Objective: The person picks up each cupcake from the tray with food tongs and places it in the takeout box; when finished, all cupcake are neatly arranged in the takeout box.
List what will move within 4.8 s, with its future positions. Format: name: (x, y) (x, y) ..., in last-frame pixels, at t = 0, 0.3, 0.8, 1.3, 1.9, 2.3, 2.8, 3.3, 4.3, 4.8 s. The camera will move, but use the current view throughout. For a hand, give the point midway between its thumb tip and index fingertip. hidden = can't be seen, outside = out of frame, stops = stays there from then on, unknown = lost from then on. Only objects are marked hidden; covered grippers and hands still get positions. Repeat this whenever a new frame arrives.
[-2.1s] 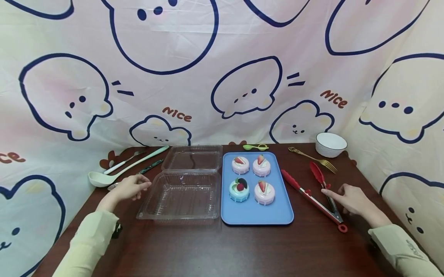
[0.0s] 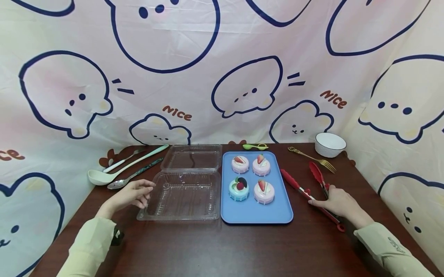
red-tipped metal food tongs: (316, 195) (317, 195) (318, 194) (320, 193) (317, 187) (303, 197) (298, 202) stops
right hand: (316, 199) (317, 199) (318, 196) (319, 194) (318, 190) (304, 203) (299, 210) stops

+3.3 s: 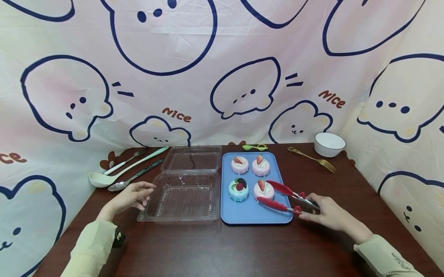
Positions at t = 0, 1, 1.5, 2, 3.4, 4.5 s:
red-tipped metal food tongs: (298, 202) (298, 202) (297, 201) (293, 189) (196, 188) (191, 193)
pink strawberry cupcake: (264, 192) (264, 192) (264, 192) (261, 175) (168, 183) (168, 191)
right hand: (298, 210) (298, 210) (297, 209) (293, 197) (197, 196) (190, 200)

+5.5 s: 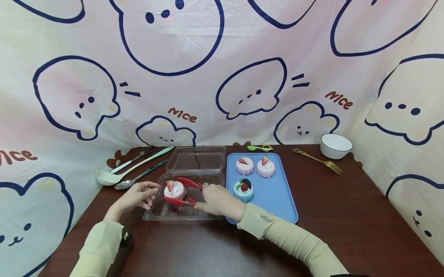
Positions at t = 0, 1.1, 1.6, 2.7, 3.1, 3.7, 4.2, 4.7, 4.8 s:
red-tipped metal food tongs: (196, 193) (199, 189) (237, 179) (268, 200) (268, 200) (270, 200) (262, 186) (235, 190) (230, 192)
blue cupcake with berry and cookie: (243, 190) (243, 190) (243, 190) (243, 190) (243, 190) (244, 189) (236, 172) (205, 180) (199, 183)
right hand: (195, 201) (200, 194) (236, 187) (269, 210) (269, 211) (271, 210) (264, 197) (237, 201) (232, 203)

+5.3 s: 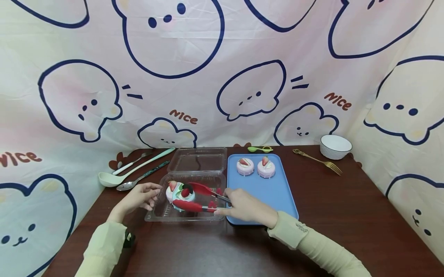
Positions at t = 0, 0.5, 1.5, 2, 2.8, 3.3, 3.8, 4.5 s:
red-tipped metal food tongs: (212, 199) (209, 200) (208, 203) (209, 203) (211, 202) (211, 202) (228, 186) (287, 166)
blue cupcake with berry and cookie: (184, 197) (181, 201) (184, 205) stops
right hand: (216, 209) (211, 209) (212, 210) (212, 209) (214, 208) (214, 207) (230, 194) (287, 175)

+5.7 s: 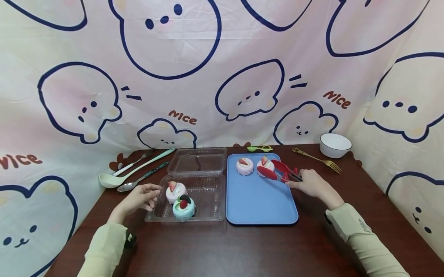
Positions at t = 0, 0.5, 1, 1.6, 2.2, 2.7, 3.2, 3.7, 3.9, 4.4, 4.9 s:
red-tipped metal food tongs: (287, 174) (287, 174) (287, 174) (289, 170) (268, 163) (232, 177) (224, 187) (222, 190) (221, 192) stops
pink strawberry cupcake: (266, 167) (265, 167) (265, 166) (265, 160) (240, 145) (203, 164) (196, 180) (194, 183) (195, 186) stops
right hand: (288, 182) (288, 183) (288, 182) (289, 179) (266, 173) (234, 187) (226, 197) (224, 199) (223, 201) (222, 201) (219, 202)

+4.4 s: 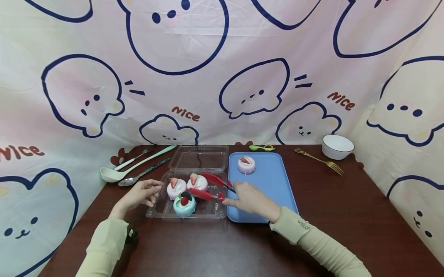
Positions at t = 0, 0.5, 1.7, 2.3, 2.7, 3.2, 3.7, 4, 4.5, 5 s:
red-tipped metal food tongs: (223, 190) (220, 190) (220, 190) (221, 190) (231, 180) (264, 169) (267, 172) stops
right hand: (224, 199) (221, 200) (221, 200) (221, 199) (232, 190) (263, 179) stops

